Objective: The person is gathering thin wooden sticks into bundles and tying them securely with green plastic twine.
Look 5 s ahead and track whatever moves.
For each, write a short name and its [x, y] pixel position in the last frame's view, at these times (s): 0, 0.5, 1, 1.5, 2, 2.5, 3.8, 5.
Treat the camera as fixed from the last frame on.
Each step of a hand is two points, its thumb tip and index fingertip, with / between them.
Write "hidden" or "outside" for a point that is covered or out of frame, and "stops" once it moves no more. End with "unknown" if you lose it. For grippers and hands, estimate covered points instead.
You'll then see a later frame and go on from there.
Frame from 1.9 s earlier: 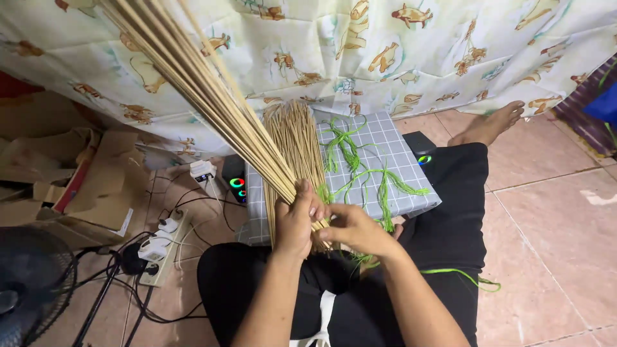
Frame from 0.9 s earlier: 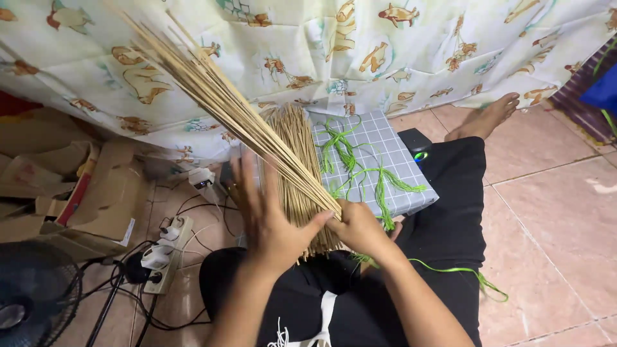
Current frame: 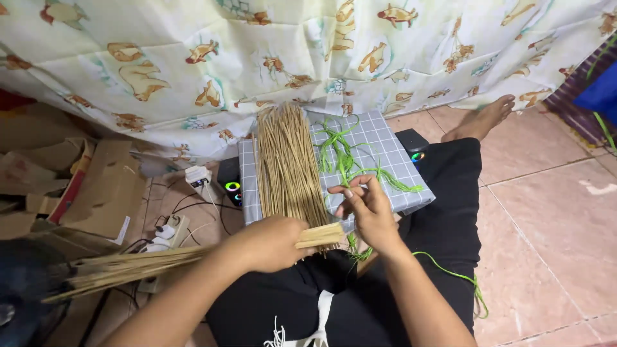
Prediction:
bundle of thin wooden sticks: [193, 255] [246, 254] [156, 224] [164, 225] [157, 223] [147, 201] [160, 245] [312, 297]
green plastic twine strand: [371, 253] [404, 272] [399, 266] [368, 240] [366, 219] [331, 232] [341, 231] [346, 201]
left hand: [305, 251]/[298, 245] [305, 230]/[299, 223] [275, 200]/[272, 200] [308, 217]/[302, 216] [302, 199]/[299, 203] [293, 171]/[287, 179] [309, 208]/[297, 198] [357, 203]/[361, 213]
right hand: [350, 191]/[351, 183] [312, 226]/[313, 220] [317, 243]/[316, 241] [325, 204]/[318, 206] [322, 262]/[331, 271] [354, 268]/[344, 265] [360, 285]/[350, 272] [360, 243]/[360, 246]

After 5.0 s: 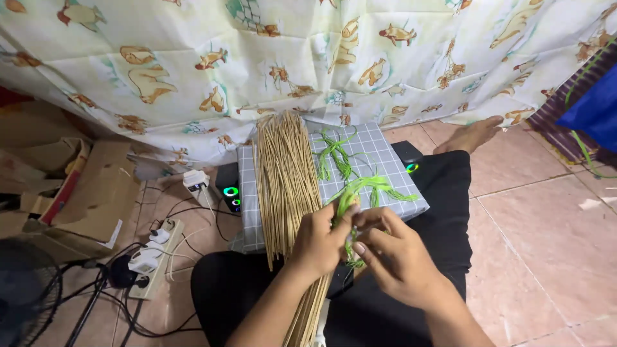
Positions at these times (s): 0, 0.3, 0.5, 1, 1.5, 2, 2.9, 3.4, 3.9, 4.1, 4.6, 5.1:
bundle of thin wooden sticks: [310, 304] [322, 293] [324, 289] [330, 285] [333, 292] [332, 306] [324, 294] [330, 301] [323, 296] [324, 297] [328, 293] [322, 291]
green plastic twine strand: [347, 207] [345, 217] [344, 225] [346, 224] [351, 225] [349, 234] [364, 240] [366, 218] [357, 222] [357, 222] [354, 220] [346, 225]
left hand: [356, 211]/[358, 221] [340, 208]/[337, 229] [343, 211]/[345, 220] [325, 204]/[336, 207] [328, 218]/[337, 221] [352, 244]/[353, 234] [347, 216]/[353, 230] [354, 225]/[356, 215] [353, 229]/[359, 223] [350, 227]/[357, 227] [351, 227]/[354, 228] [337, 221]/[339, 217]
right hand: [359, 249]/[360, 251] [352, 242]/[352, 250] [353, 239]/[352, 248] [356, 239]/[356, 243] [380, 220]/[360, 205] [345, 240]/[337, 213] [351, 236]/[338, 233] [356, 209]/[356, 211] [367, 223]/[398, 181] [363, 225]/[399, 190] [359, 229]/[359, 225] [357, 243]/[360, 255]

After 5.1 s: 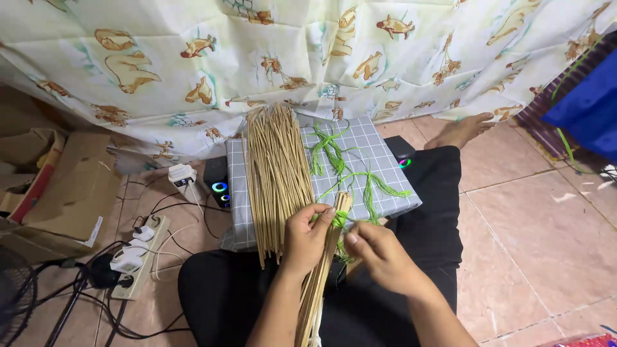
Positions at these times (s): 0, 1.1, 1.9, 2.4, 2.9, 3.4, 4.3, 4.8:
bundle of thin wooden sticks: [315, 287] [346, 281] [386, 145] [367, 152] [371, 162] stops
green plastic twine strand: [340, 220] [389, 203] [391, 218] [374, 202] [388, 205] stops
left hand: [331, 215]/[333, 212] [310, 218]/[311, 217] [238, 229]/[234, 226] [253, 207]/[243, 207] [278, 198]/[261, 195] [276, 197]/[261, 194] [273, 190]/[262, 188] [271, 192]/[269, 193]
right hand: [352, 239]/[354, 251] [391, 222]/[386, 219] [400, 193]/[406, 185] [374, 193]/[390, 175] [310, 236]/[316, 214] [304, 239]/[310, 215] [313, 233]/[315, 214] [315, 234]/[317, 216]

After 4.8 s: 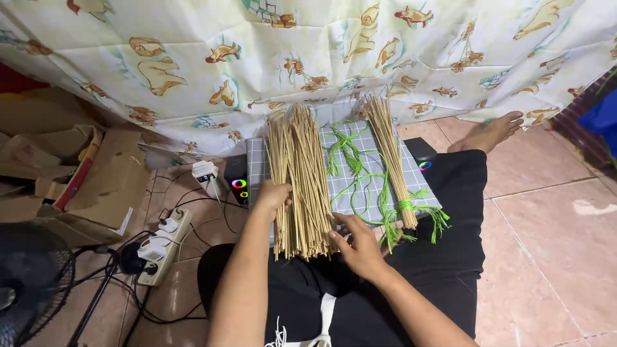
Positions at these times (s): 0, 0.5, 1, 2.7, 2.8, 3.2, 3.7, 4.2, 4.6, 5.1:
bundle of thin wooden sticks: [280, 173] [281, 175] [278, 173] [208, 116] [206, 122] [206, 115] [216, 115] [214, 107] [211, 109] [230, 98]
few thin wooden sticks: hidden hidden hidden hidden hidden hidden hidden [327, 199] [343, 190] [376, 180]
left hand: [289, 190]/[286, 190] [294, 188]/[272, 185] [285, 187]/[275, 186] [258, 179]/[259, 177] [255, 178]/[257, 175] [258, 178]/[260, 173] [262, 181]/[262, 181] [260, 183]/[266, 177] [259, 180]/[262, 174] [269, 173]/[271, 171]
right hand: [331, 232]/[333, 215] [328, 237]/[329, 218] [329, 236]/[331, 220] [518, 106]/[516, 120] [516, 104]/[513, 120] [521, 95]/[521, 119] [330, 231]/[345, 220] [330, 234]/[336, 217] [347, 218]/[354, 202] [413, 224]/[402, 207]

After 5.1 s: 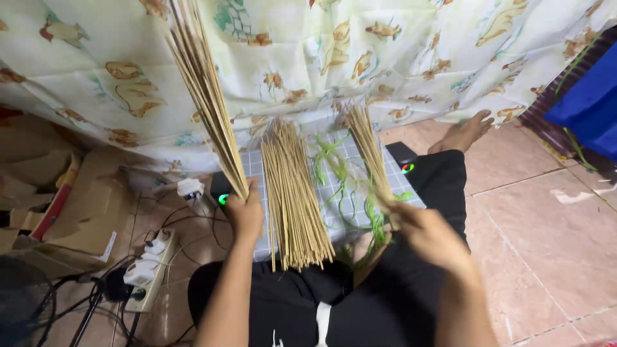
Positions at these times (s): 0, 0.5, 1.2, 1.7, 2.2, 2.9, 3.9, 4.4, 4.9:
bundle of thin wooden sticks: [214, 116] [245, 133] [243, 143] [183, 140] [217, 131] [293, 111] [103, 135] [80, 145] [220, 130]
green plastic twine strand: hidden hidden [356, 182] [356, 182] [361, 177] [335, 145] [345, 149] [362, 206] [370, 243]
few thin wooden sticks: [362, 185] [283, 151] hidden hidden hidden hidden hidden hidden hidden
left hand: [258, 187]/[260, 184] [305, 183]/[319, 175] [319, 210]/[318, 200] [248, 187]/[250, 185] [264, 193]/[265, 196] [312, 161]/[311, 173] [208, 155]/[219, 151] [202, 174]/[209, 166] [286, 194]/[290, 185]
right hand: [399, 225]/[388, 209] [353, 225]/[340, 207] [307, 264]/[309, 222] [350, 233]/[342, 218] [357, 191]/[359, 186] [371, 128]/[357, 125] [474, 151]/[476, 148] unknown

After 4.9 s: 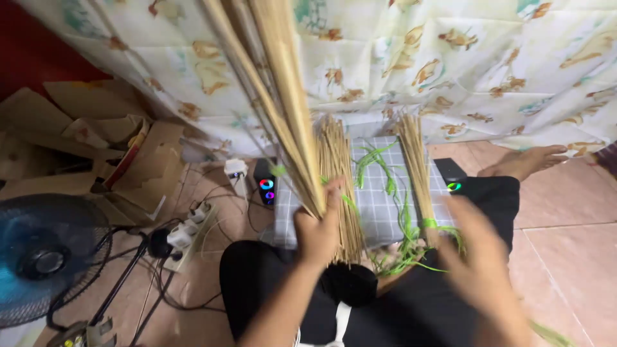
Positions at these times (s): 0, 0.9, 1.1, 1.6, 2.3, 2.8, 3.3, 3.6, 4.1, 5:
bundle of thin wooden sticks: [284, 120] [252, 127] [246, 134] [298, 133] [268, 175] [243, 223] [230, 248] [232, 251] [236, 219] [198, 193]
green plastic twine strand: [410, 258] [450, 268] [451, 273] [460, 269] [458, 269] [447, 268] [445, 260] [437, 262] [434, 269] [383, 252]
left hand: [334, 192]/[338, 184] [314, 174]/[325, 185] [311, 180]/[324, 196] [356, 191]/[369, 207] [352, 230]/[359, 216] [344, 234]/[335, 237] [349, 260]/[327, 258] [361, 242]/[351, 238] [339, 197]/[335, 200] [342, 227]/[335, 233]
right hand: [451, 248]/[442, 197] [337, 237]/[341, 233] [338, 236]/[347, 227] [340, 249]/[342, 246] [354, 247]/[370, 251] [403, 217]/[407, 190] [388, 225]/[389, 221] [372, 222]/[368, 214] [363, 237]/[372, 227] [395, 216]/[386, 203]

